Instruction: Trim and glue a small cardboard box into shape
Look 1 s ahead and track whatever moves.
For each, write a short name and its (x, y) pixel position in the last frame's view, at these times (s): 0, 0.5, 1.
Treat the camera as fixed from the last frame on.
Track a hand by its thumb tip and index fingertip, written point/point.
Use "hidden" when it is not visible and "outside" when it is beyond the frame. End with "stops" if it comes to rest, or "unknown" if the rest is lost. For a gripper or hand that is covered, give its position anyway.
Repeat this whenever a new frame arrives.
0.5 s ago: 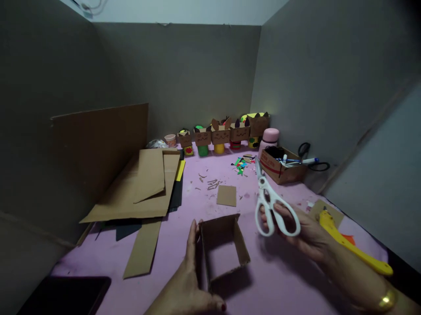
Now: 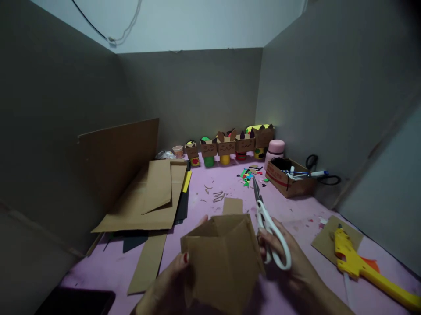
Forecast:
small open cardboard box: (220, 261) (219, 246) (220, 248)
white-handled scissors: (266, 224) (256, 236) (255, 239)
left hand: (190, 253)/(203, 224) (190, 231)/(207, 234) (191, 228)/(212, 233)
right hand: (259, 228)/(260, 226) (248, 245)/(245, 229) (245, 250)/(244, 234)

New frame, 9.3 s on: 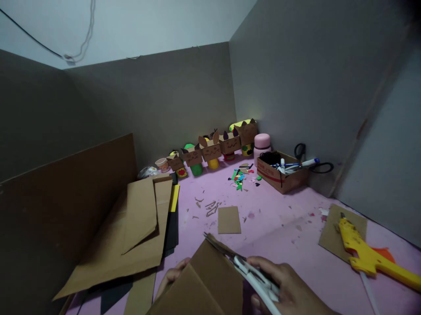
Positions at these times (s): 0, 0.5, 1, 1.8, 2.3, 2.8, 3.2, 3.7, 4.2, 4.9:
small open cardboard box: hidden hidden (202, 289) (193, 290) (182, 281) (190, 291) (197, 283) (212, 293) (224, 296) (232, 286)
white-handled scissors: (249, 273) (253, 268) (257, 255) (256, 261) (253, 267) (251, 268) (257, 264) (258, 259) (258, 252) (260, 266)
right hand: (256, 310)/(241, 286) (254, 298)/(240, 267) (251, 281)/(243, 248) (249, 283)/(243, 246) (246, 290)/(239, 254) (249, 296)/(238, 257) (251, 282)/(244, 252) (250, 270)/(244, 247) (253, 270)/(244, 247) (256, 300)/(245, 254)

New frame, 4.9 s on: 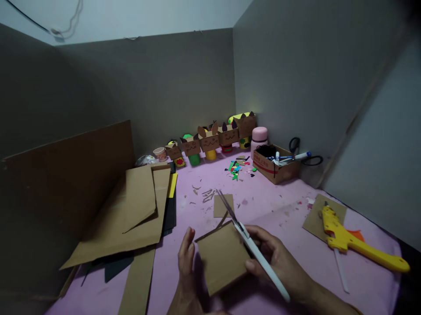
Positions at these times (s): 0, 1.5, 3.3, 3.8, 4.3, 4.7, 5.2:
small open cardboard box: (224, 257) (177, 238) hidden hidden (196, 261) (206, 266) (207, 266)
white-handled scissors: (249, 241) (236, 241) (239, 241) (239, 239) (249, 247) (252, 251) (254, 251)
left hand: (212, 289)/(187, 236) (169, 244)/(159, 233) unknown
right hand: (243, 267)/(237, 232) (243, 263)/(233, 229) (239, 271)/(227, 240) (241, 262)/(231, 235) (262, 275)/(241, 243) (263, 274)/(245, 252) (265, 275)/(250, 255)

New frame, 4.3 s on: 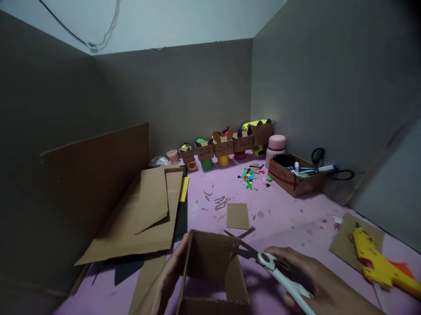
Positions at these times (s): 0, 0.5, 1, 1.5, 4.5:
small open cardboard box: (212, 274) (224, 281) (223, 281) (224, 282) hidden
white-handled scissors: (271, 265) (275, 270) (277, 271) (279, 273) (277, 275)
left hand: (185, 258)/(199, 235) outside/(195, 249) (194, 271)/(202, 239) (198, 271)/(207, 241) unknown
right hand: (288, 302)/(262, 260) (290, 301)/(266, 270) (292, 302)/(272, 275) (293, 304)/(275, 280) (296, 294)/(264, 272)

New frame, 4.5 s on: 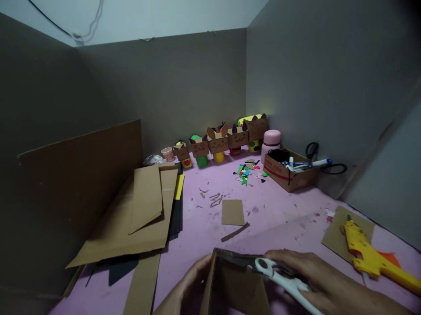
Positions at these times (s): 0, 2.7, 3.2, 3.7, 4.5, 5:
small open cardboard box: hidden hidden hidden (232, 281) (222, 256) (224, 260)
white-handled scissors: (270, 271) (267, 273) (266, 272) (280, 244) (255, 237) (257, 240)
right hand: (287, 289)/(256, 268) (282, 294)/(252, 271) (277, 289)/(261, 286) (276, 261)/(263, 239) (244, 247)/(243, 227) (248, 254)/(244, 239)

